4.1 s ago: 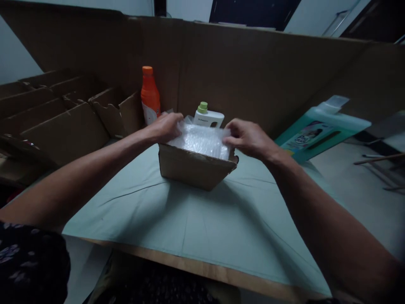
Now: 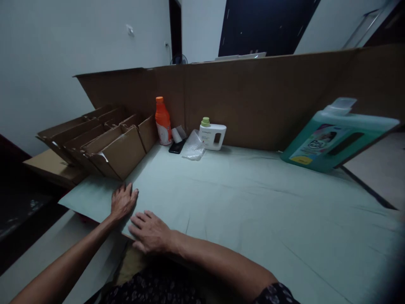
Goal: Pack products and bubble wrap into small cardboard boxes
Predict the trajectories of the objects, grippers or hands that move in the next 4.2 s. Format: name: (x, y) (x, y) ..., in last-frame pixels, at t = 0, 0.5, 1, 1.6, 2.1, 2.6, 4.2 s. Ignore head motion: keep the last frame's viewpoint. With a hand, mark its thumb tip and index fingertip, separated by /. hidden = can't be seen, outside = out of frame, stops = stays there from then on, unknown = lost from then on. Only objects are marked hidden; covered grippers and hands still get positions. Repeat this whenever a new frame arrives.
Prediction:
bubble wrap sheet: (112, 144) (112, 144) (112, 144) (112, 144) (112, 144) (112, 144) (144, 125)
left hand: (134, 189)/(131, 184) (133, 192)/(128, 186) (134, 192)/(130, 185) (134, 191)/(132, 184) (136, 192)/(135, 184) (158, 176)/(163, 174) (158, 177)/(161, 174)
right hand: (131, 246)/(131, 228) (130, 254)/(135, 250) (142, 260)/(142, 255) (143, 257)/(138, 251) (145, 248)/(147, 240) unknown

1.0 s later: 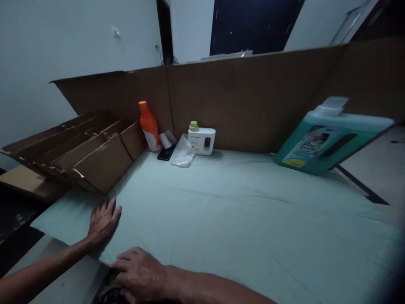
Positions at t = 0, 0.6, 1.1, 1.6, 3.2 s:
bubble wrap sheet: (90, 156) (90, 156) (90, 156) (90, 156) (127, 133)
left hand: (118, 207)/(115, 199) (118, 206)/(117, 197) (120, 207)/(120, 197) (145, 187)/(150, 185) (145, 189)/(148, 185)
right hand: (121, 293)/(122, 285) (123, 288)/(117, 280) (129, 273)/(131, 263) unknown

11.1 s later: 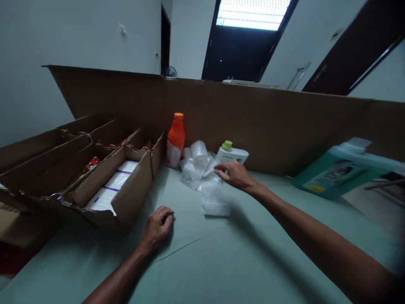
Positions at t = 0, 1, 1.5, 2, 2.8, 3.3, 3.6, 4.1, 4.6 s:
cardboard box of white and purple tissue packs: (115, 190) (115, 190) (127, 194) (142, 247) (213, 251) (245, 215) (241, 214) (240, 216) (228, 190)
bubble wrap sheet: (215, 199) (224, 206) (224, 206) (224, 206) (224, 206) (224, 206) (201, 198) (211, 237) (247, 219)
right hand: (216, 172)/(213, 172) (210, 203)/(207, 188) (226, 244)/(218, 235) unknown

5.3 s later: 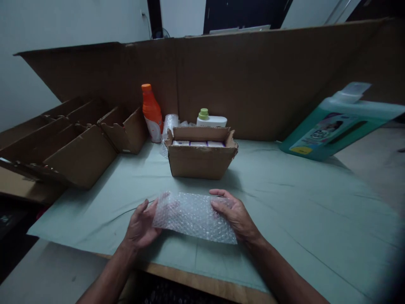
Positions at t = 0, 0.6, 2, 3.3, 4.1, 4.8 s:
bubble wrap sheet: (195, 216) (194, 209) (204, 216) (203, 214) (202, 135) (203, 142)
left hand: (156, 198)/(174, 198) (176, 209)/(172, 186) (173, 204)/(176, 203) (174, 210)/(173, 203) (181, 134)/(175, 145) (199, 137)/(181, 145)
right hand: (209, 201)/(207, 194) (211, 203)/(209, 186) (232, 206)/(227, 200) (226, 206)/(225, 199) (222, 140)/(220, 145) (215, 133)/(223, 140)

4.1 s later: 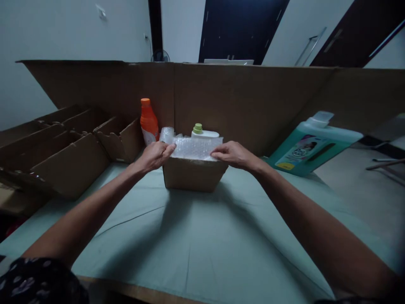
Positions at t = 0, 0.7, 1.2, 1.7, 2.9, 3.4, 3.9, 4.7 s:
cardboard box of white and purple tissue packs: (194, 167) (194, 167) (194, 167) (223, 177) (340, 205) (324, 195) (306, 183) (306, 183)
left hand: (175, 147)/(169, 157) (192, 150)/(175, 157) (156, 165)/(150, 152) (189, 196)/(183, 176) (207, 217)/(204, 199) (208, 221)/(211, 208) (206, 225)/(212, 205) (122, 138)/(123, 133)
right hand: (213, 155)/(211, 159) (207, 147)/(214, 154) (230, 173)/(230, 165) (229, 194)/(233, 191) (334, 224)/(391, 217) unknown

